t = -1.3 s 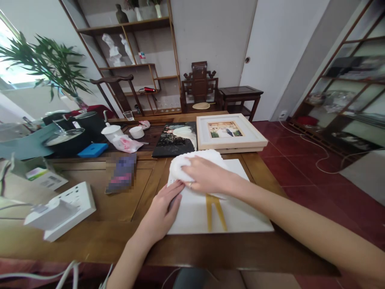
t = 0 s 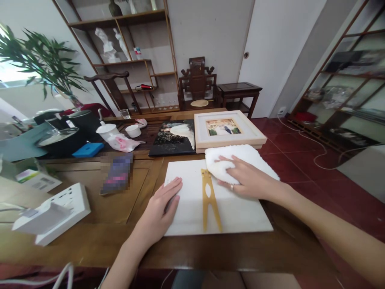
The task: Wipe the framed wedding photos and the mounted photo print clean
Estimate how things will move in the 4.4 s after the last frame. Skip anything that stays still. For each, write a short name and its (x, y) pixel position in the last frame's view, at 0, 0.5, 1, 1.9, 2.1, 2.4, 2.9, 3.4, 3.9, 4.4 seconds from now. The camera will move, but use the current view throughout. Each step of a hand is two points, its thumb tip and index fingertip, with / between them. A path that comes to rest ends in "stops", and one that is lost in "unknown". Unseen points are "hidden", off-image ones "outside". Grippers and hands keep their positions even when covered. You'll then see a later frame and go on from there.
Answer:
white fluffy cloth: (239, 166) (275, 228) (236, 171) (223, 166) (226, 178) (240, 223) (222, 168) (228, 208) (221, 187) (220, 172)
right hand: (226, 183)/(225, 185) (270, 265)/(247, 267) (215, 176)/(218, 181) (218, 186)/(211, 181) (228, 204)/(214, 200) (240, 262)/(235, 271) (216, 184)/(204, 177) (228, 247)/(207, 242) (216, 220)/(197, 214) (218, 194)/(198, 185)

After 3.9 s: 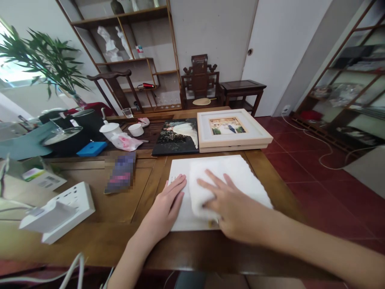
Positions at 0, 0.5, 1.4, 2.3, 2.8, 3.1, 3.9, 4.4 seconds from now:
white fluffy cloth: (226, 187) (225, 172) (227, 179) (246, 168) (260, 195) (246, 168) (247, 169) (259, 204)
right hand: (222, 221)/(202, 215) (223, 194)/(203, 185) (235, 207)/(216, 202) (244, 182)/(229, 176) (270, 226)/(249, 228) (241, 189)/(237, 190) (244, 187)/(233, 186) (264, 234)/(246, 229)

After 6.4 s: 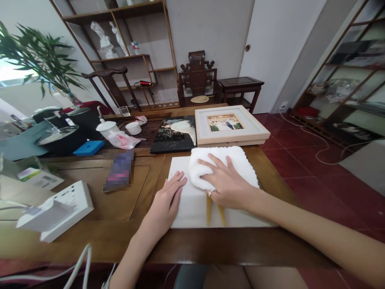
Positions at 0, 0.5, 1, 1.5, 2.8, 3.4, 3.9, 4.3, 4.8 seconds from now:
white fluffy cloth: (223, 170) (232, 218) (218, 169) (226, 211) (267, 203) (269, 202) (244, 170) (236, 196) (228, 161)
left hand: (182, 189)/(189, 182) (182, 188)/(188, 181) (179, 189)/(186, 171) (179, 190)/(186, 180) stops
right hand: (213, 190)/(199, 181) (213, 267)/(200, 246) (203, 193)/(191, 184) (212, 254)/(205, 245) (283, 235)/(249, 234) (265, 224)/(248, 223) (229, 178)/(223, 178) (233, 232)/(217, 223) (223, 178)/(211, 169)

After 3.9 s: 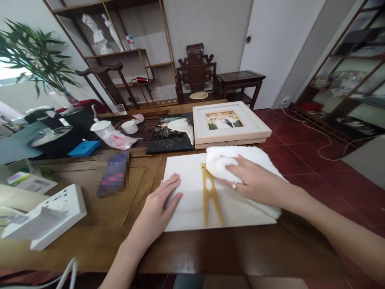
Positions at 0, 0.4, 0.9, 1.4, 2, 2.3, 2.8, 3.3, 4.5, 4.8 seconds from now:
white fluffy cloth: (244, 173) (235, 200) (226, 162) (240, 226) (228, 204) (224, 190) (203, 199) (212, 169) (251, 185) (241, 164)
left hand: (181, 194)/(182, 181) (181, 195)/(183, 181) (180, 194)/(183, 181) (181, 195)/(183, 181) (176, 192)/(183, 180) (176, 192)/(183, 180) (168, 189)/(174, 171) (176, 191)/(181, 181) stops
right hand: (228, 180)/(221, 180) (231, 240)/(214, 230) (221, 180)/(208, 171) (239, 259)/(217, 252) (214, 243)/(198, 235) (216, 224)/(196, 213) (200, 238)/(189, 231) (217, 188)/(199, 190) (267, 215)/(239, 212) (241, 185)/(232, 187)

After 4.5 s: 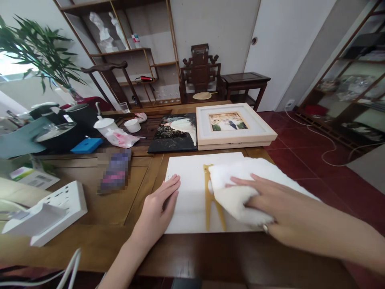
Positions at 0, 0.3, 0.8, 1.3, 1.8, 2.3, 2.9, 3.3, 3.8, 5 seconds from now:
white fluffy cloth: (256, 189) (245, 167) (264, 199) (258, 178) (261, 197) (242, 191) (223, 171) (235, 219) (220, 172) (219, 171)
right hand: (271, 221)/(242, 217) (245, 189)/(236, 191) (271, 228)/(240, 220) (259, 195)/(242, 195) (268, 228)/(243, 224) (229, 224)/(215, 216) (219, 193)/(203, 184) (220, 267)/(205, 248) (206, 196)/(192, 186) (217, 192)/(206, 192)

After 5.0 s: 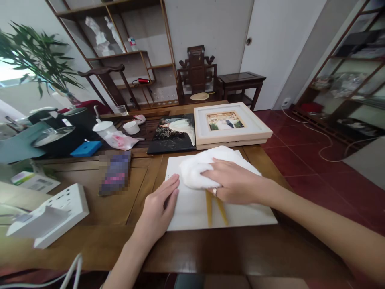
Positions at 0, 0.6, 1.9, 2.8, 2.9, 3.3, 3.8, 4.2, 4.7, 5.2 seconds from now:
white fluffy cloth: (218, 169) (221, 162) (230, 166) (232, 165) (237, 176) (246, 196) (248, 223) (230, 167) (237, 218) (223, 183)
right hand: (216, 188)/(206, 190) (201, 165)/(200, 168) (233, 192)/(214, 180) (237, 187)/(215, 175) (243, 204)/(217, 190) (233, 216)/(227, 219) (243, 250)/(219, 244) (231, 191)/(209, 183) (232, 257)/(216, 250) (212, 215)/(197, 208)

